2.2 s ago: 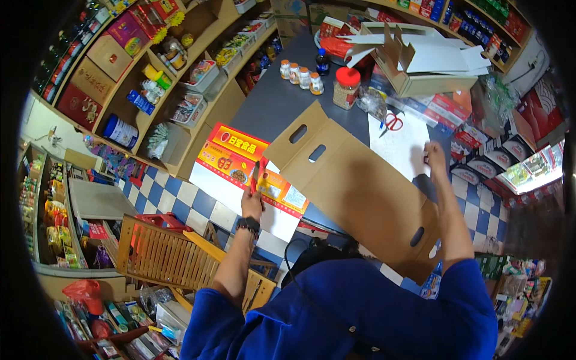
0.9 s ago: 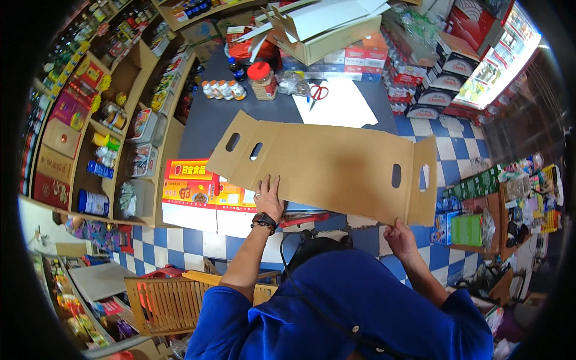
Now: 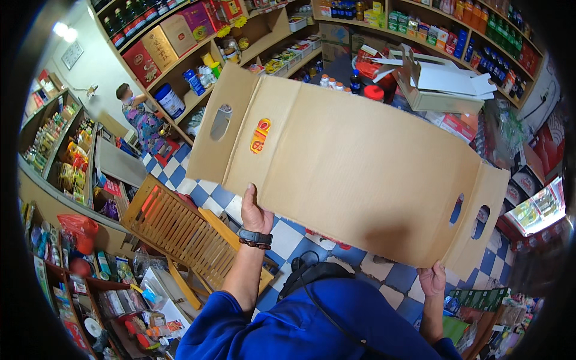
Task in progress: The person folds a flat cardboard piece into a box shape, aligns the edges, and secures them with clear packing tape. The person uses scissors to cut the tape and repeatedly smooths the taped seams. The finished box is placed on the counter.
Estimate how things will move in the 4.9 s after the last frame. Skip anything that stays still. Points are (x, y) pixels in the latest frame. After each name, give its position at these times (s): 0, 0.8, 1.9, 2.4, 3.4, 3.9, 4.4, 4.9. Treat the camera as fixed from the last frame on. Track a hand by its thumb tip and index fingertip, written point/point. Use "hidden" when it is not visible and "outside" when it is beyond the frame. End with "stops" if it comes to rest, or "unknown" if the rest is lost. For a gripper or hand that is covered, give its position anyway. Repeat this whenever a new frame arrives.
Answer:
white and brown cardboard with handle slots: (347, 171) (289, 166) (283, 145) (299, 156) (318, 151) (314, 142) (298, 150) (291, 152)
left hand: (250, 185)/(258, 174) (212, 199)/(218, 189) (208, 185)/(216, 173) (220, 219)/(218, 176) (234, 178)/(240, 165) (239, 175)/(237, 161) (229, 154)/(233, 145) (227, 153)/(228, 148)
right hand: (439, 260)/(434, 253) (366, 224)/(372, 216) (350, 205)/(361, 196) (351, 215)/(363, 207) (361, 219)/(367, 208) (352, 200)/(398, 189) (346, 164)/(373, 164) (336, 159)/(346, 165)

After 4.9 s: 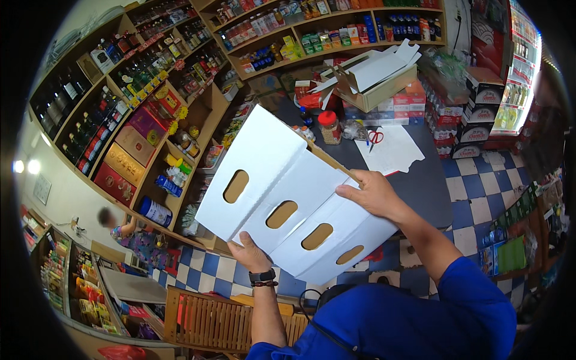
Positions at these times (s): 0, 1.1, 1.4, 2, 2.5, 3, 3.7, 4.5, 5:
white and brown cardboard with handle slots: (292, 205) (310, 199) (303, 191) (311, 208) (298, 214) (298, 180) (239, 191) (220, 205) (218, 189)
flattened red, yellow and white printed carton: (231, 229) (231, 229) (231, 229) (231, 229) (231, 229) (231, 229) (231, 229) (303, 219) (340, 197)
red-handled knife: hidden hidden hidden hidden hidden hidden hidden (311, 201) (347, 180)
left hand: (240, 233)/(236, 229) (269, 256)/(264, 228) (274, 262)/(264, 232) (271, 272)/(265, 244) (275, 267)/(274, 254) (281, 240)/(279, 226) (208, 230)/(213, 226) (192, 237)/(197, 235) (189, 223)/(193, 221)
right hand: (335, 188)/(344, 188) (357, 221)/(346, 218) (362, 239)/(354, 222) (409, 198)/(402, 190) (368, 205)/(363, 199) (369, 179)/(363, 177) (257, 230)/(257, 226) (355, 230)/(354, 235) (391, 218)/(396, 216)

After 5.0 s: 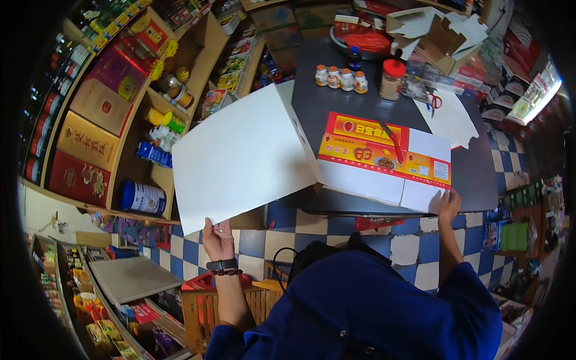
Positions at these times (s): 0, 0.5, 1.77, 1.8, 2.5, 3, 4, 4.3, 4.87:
white and brown cardboard with handle slots: (243, 157) (245, 134) (256, 107) (256, 106) (261, 71) (250, 63) (264, 50) (267, 50) (255, 45)
left hand: (205, 219)/(209, 213) (212, 186)/(215, 178) (237, 141)/(245, 141) (236, 138)/(244, 139) (200, 143)/(206, 140) (208, 108)/(214, 110) (225, 87)/(224, 89) (218, 77)/(214, 73) (217, 73)/(210, 66)
right hand: (447, 194)/(451, 192) (318, 187)/(326, 161) (280, 123)/(281, 121) (279, 122)/(280, 120) (278, 80)/(283, 77) (266, 66)/(269, 68) (269, 57)/(274, 59) (270, 56)/(271, 59) (254, 52)/(256, 55)

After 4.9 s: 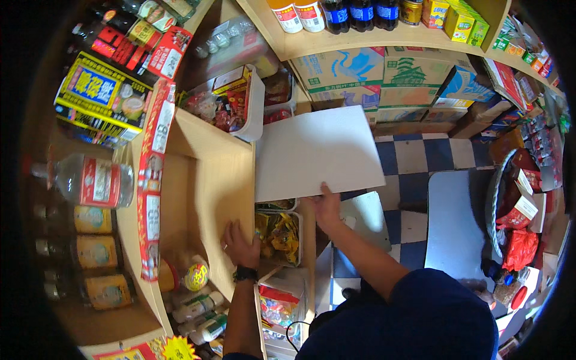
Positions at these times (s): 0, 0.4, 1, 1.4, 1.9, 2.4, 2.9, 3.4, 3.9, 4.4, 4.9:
white and brown cardboard with handle slots: (315, 153) (281, 127) (279, 116) (273, 115) (271, 117) (271, 157) (264, 145) (269, 144) (269, 146) (273, 144) (307, 167)
left hand: (256, 236)/(236, 222) (257, 243)/(234, 228) (257, 247)/(231, 236) (256, 250)/(228, 238) (255, 248)/(225, 236) (253, 246)/(227, 233) (255, 247)/(224, 235) (256, 246)/(225, 235) (255, 247)/(226, 234) (254, 248)/(229, 232) (256, 242)/(234, 225)
right hand: (322, 182)/(322, 177) (267, 162)/(268, 161) (264, 144)/(260, 146) (250, 140)/(245, 144) (241, 146)/(239, 151) (262, 192)/(257, 192) (246, 179)/(251, 176) (257, 174)/(256, 174) (256, 177)/(255, 177) (261, 172)/(259, 174) (303, 208)/(298, 209)

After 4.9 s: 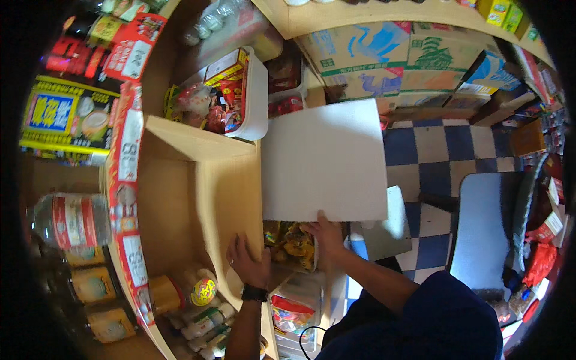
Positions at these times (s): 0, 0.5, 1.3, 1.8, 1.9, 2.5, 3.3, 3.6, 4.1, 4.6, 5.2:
white and brown cardboard with handle slots: (322, 164) (406, 235) (480, 357) hidden hidden hidden hidden hidden hidden hidden hidden
left hand: (266, 251)/(242, 235) (266, 230)/(244, 215) outside/(389, 349) outside outside unknown
right hand: (319, 211)/(313, 211) (402, 291)/(395, 280) outside outside outside unknown

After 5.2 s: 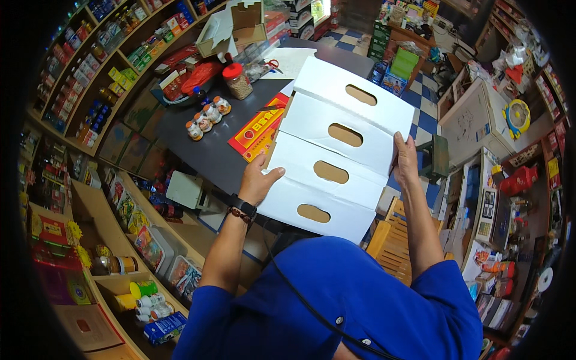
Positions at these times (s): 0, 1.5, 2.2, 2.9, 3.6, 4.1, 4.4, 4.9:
white and brown cardboard with handle slots: (337, 151) (332, 149) (273, 163) (274, 163) (274, 163) (274, 163) (273, 166) (271, 168)
left hand: (283, 169)/(278, 161) (297, 178)/(293, 176) (264, 168)/(248, 156) (271, 166)/(254, 160) (269, 164)/(252, 158) (267, 165)/(253, 158) (267, 168)/(253, 161) (251, 184)/(237, 198)
right hand: (397, 132)/(395, 131) (370, 132)/(373, 128) (284, 134)/(284, 125) (259, 147)/(253, 135) (285, 159)/(277, 153) (288, 167)/(279, 153) (283, 160)/(280, 144) (281, 162)/(278, 144)

